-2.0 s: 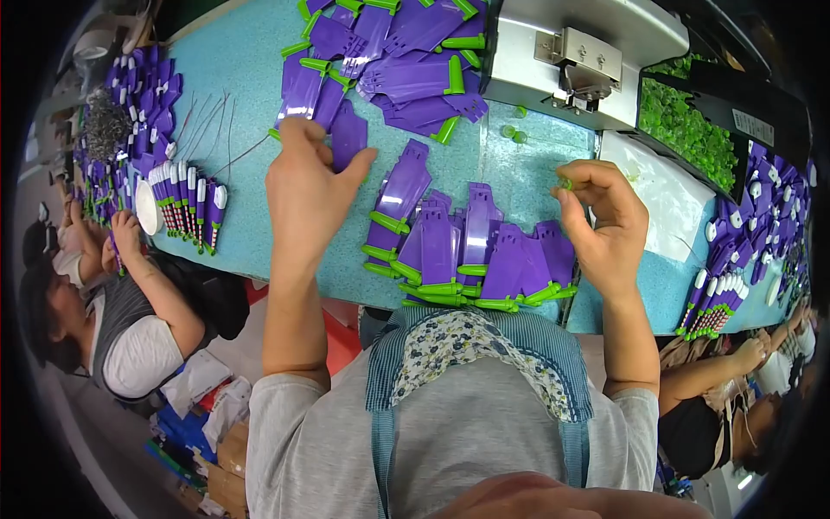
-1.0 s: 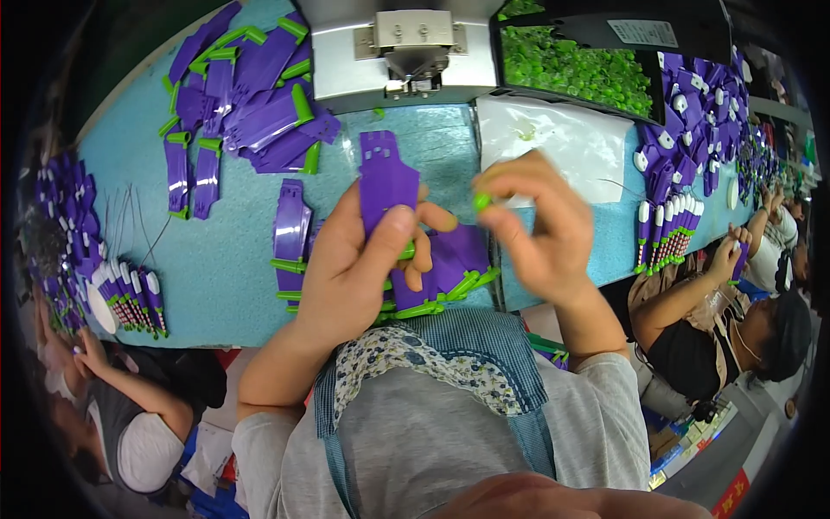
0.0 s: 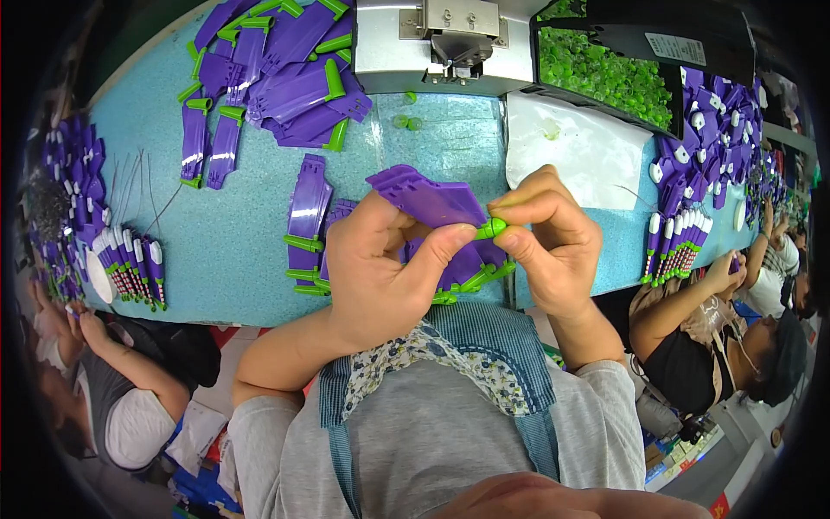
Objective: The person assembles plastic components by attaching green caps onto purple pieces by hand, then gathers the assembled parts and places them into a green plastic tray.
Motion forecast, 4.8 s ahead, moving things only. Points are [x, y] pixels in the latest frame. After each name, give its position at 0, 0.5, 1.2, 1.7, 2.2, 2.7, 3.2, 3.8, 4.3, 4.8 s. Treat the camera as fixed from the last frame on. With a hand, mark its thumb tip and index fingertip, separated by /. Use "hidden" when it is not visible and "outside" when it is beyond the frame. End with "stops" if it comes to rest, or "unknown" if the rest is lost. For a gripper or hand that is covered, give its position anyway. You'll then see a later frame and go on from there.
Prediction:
purple plastic piece with green end: [432, 202] [327, 203] [306, 201] [306, 201] [306, 201] [306, 201] [306, 201] [306, 201] hidden hidden
purple plastic piece with green end: [224, 145] [224, 145] [223, 156] [402, 188] [412, 160] [434, 176] [408, 207] [304, 208] stops
purple plastic piece with green end: [193, 139] [193, 139] [193, 139] [193, 139] [193, 139] [193, 139] [193, 139] [193, 139] [267, 175] [334, 214]
small green cap: [497, 226] [362, 247] hidden hidden hidden hidden hidden hidden hidden hidden
small green cap: hidden hidden [483, 153] [460, 225] [550, 133] [531, 196] [461, 241] [340, 261] hidden hidden
small green cap: hidden hidden hidden hidden hidden hidden hidden hidden [459, 171] [457, 204]
left hand: [461, 235]/[451, 207] [338, 232]/[316, 201] [247, 154]/[226, 160] [437, 227]/[389, 143] [418, 178]/[438, 173] [455, 219]/[446, 173] [426, 240]/[421, 205] [205, 153]/[202, 148] [233, 155]/[217, 143] [302, 151]/[361, 217]
right hand: [488, 240]/[496, 222] [440, 146]/[438, 131] [479, 170]/[475, 144] [453, 238]/[467, 209] [554, 144]/[559, 132] [522, 210]/[525, 185] [457, 253]/[464, 241] [420, 132]/[407, 124] [457, 184]/[452, 148] [452, 219]/[450, 186]

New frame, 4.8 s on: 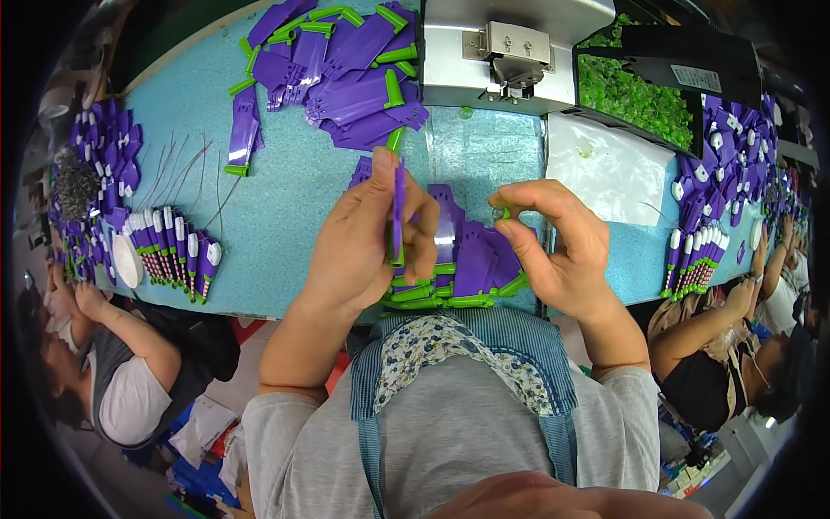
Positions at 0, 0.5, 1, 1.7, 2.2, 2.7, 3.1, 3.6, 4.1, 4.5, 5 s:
purple plastic piece with green end: [398, 211] [429, 167] [494, 176] [487, 196] [468, 221] [324, 216] stops
purple plastic piece with green end: [241, 135] [241, 135] [241, 135] [241, 135] [241, 135] [241, 135] [240, 131] [446, 183] [464, 175] [478, 173] [491, 195]
small green cap: [504, 211] [506, 224] [532, 224] [567, 215] [513, 251] [335, 256] [330, 257] hidden hidden hidden hidden
small green cap: hidden hidden hidden hidden hidden hidden hidden [510, 221] [542, 199] [587, 146] [550, 229]
left hand: [370, 151]/[419, 218] [447, 197]/[449, 178] [520, 209]/[512, 187] [509, 226]/[500, 200] [490, 250]/[486, 224] [300, 225]/[300, 223] [242, 140]/[222, 145] [491, 220]/[474, 189] [476, 195]/[486, 184] [496, 206]/[494, 189] [512, 232]/[504, 195]
right hand: [501, 225]/[504, 193] [506, 231]/[512, 204] [531, 233]/[547, 211] [562, 225]/[565, 205] [509, 263]/[517, 251] [492, 143]/[474, 117] [485, 150]/[478, 138] [515, 230]/[510, 201] [541, 208]/[549, 192] [594, 153]/[598, 144] [542, 243]/[549, 219]

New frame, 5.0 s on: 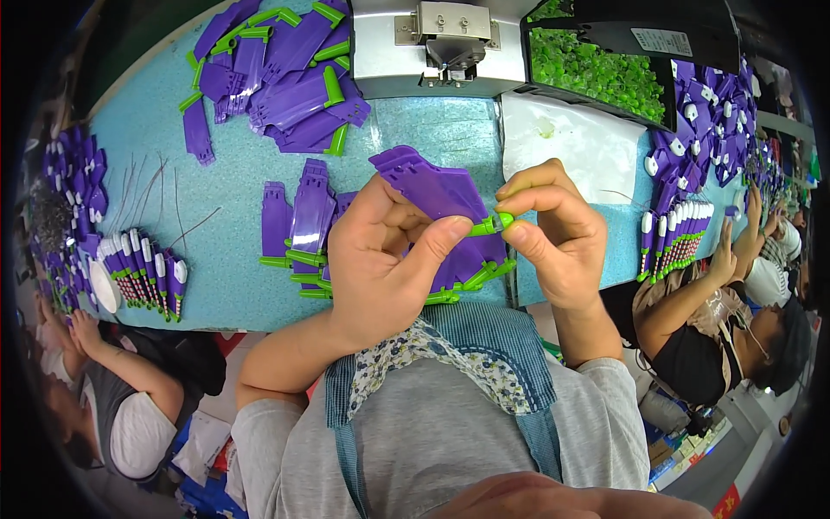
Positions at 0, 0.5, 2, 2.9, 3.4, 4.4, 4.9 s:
purple plastic piece with green end: [434, 189] [330, 198] [318, 239] hidden hidden hidden hidden
purple plastic piece with green end: [197, 130] [197, 130] [164, 137] [291, 222] [354, 198] [436, 187] [429, 174]
small green cap: [504, 219] [345, 250] hidden hidden hidden hidden hidden
handful of small green caps: hidden hidden [501, 136] [434, 134] stops
small green cap: hidden hidden hidden hidden hidden [485, 230] [548, 124]
left hand: [460, 227]/[447, 188] [311, 216]/[304, 193] [153, 144]/[161, 140] [289, 227]/[289, 190] [376, 217]/[378, 189] [467, 215]/[462, 194] [435, 206]/[443, 180]
right hand: [497, 235]/[502, 209] [487, 196]/[488, 185] [472, 138]/[476, 134] [516, 133]/[513, 120] [462, 186]/[463, 169] [483, 239]/[494, 216] [553, 133]/[557, 123]

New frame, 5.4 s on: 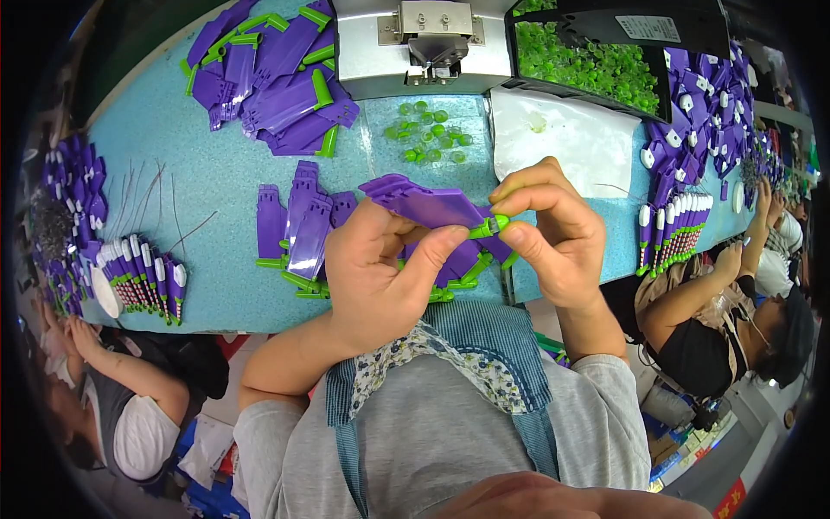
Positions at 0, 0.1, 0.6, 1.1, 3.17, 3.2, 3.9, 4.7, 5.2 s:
purple plastic piece with green end: [428, 206] [431, 206] [281, 216] [303, 243] [303, 243] [303, 243] hidden hidden hidden
purple plastic piece with green end: [287, 104] [287, 104] [287, 104] [295, 104] [423, 194] [423, 194] [271, 198] hidden hidden
small green cap: [501, 222] [493, 228] [300, 259] hidden hidden hidden hidden hidden hidden
left hand: [455, 231]/[445, 208] [458, 234]/[449, 208] [270, 236]/[261, 221] [302, 90]/[293, 88] [445, 230]/[435, 201] [443, 232]/[433, 206] [272, 207]/[252, 193] [377, 263]/[305, 201] [370, 271]/[316, 204]
right hand: [496, 233]/[498, 212] [488, 239]/[493, 222] [473, 166]/[470, 157] [472, 171]/[467, 158] [468, 247]/[477, 230] [464, 249]/[473, 233] [490, 250]/[508, 215] [425, 266]/[480, 240] [376, 265]/[388, 251]

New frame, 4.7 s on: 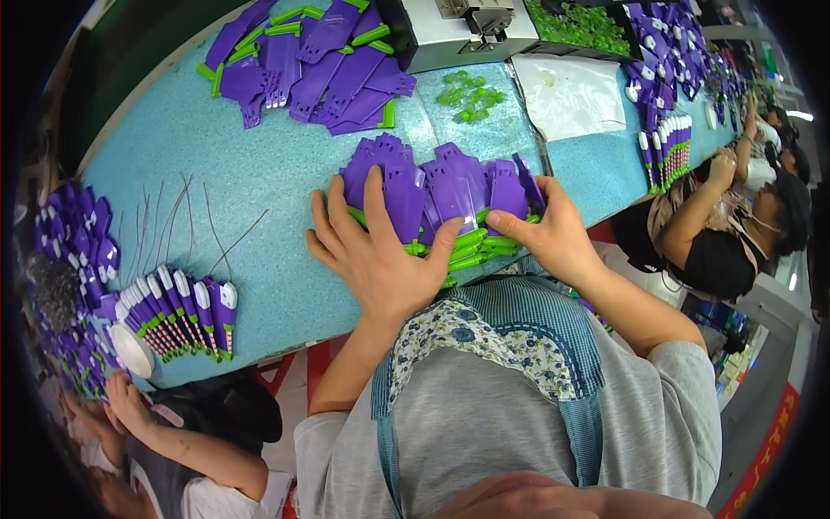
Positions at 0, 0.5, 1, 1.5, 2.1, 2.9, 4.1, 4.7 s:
stack of purple and green pieces: [438, 205] [429, 208] [431, 217] [610, 245] [608, 353] [566, 362] [537, 397] [517, 380]
left hand: [452, 221]/[375, 172] [448, 230]/[385, 174] [417, 225]/[385, 176] [599, 247]/[624, 194] [609, 364]/[628, 353] [563, 371]/[577, 371] [556, 357]/[561, 360] [545, 353]/[550, 356]
right hand: [492, 216]/[525, 187] [459, 217]/[457, 209] [447, 215]/[419, 206] [625, 255]/[610, 234] [604, 368]/[608, 353] [560, 382]/[558, 374] [550, 396]/[550, 395] [527, 382]/[524, 370]

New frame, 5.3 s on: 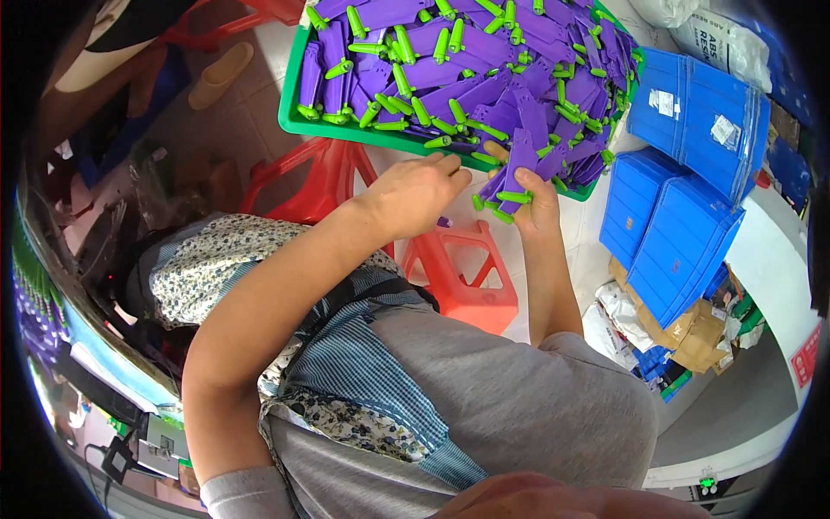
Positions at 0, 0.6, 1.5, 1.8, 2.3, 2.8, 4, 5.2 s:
stack of purple and green pieces: [514, 179] [485, 229] [503, 193] [497, 185] [494, 167] [476, 150] [482, 138] [482, 138]
green plastic tray of purple parts: [460, 71] [460, 71] [460, 71] [460, 71] [460, 71] [460, 71] [468, 73] [484, 48]
left hand: [441, 198]/[454, 180] [471, 204]/[460, 221] [493, 157]/[489, 185] [477, 154]/[480, 175] [475, 141]/[476, 163] [452, 148]/[464, 163] [337, 208]/[355, 203] [288, 256]/[312, 240]
right hand: [518, 172]/[511, 138] [486, 226]/[466, 217] [495, 150]/[484, 162] [497, 153]/[484, 159] [500, 138]/[489, 144] [497, 142]/[475, 149] [511, 156]/[539, 153] [538, 143]/[547, 158]

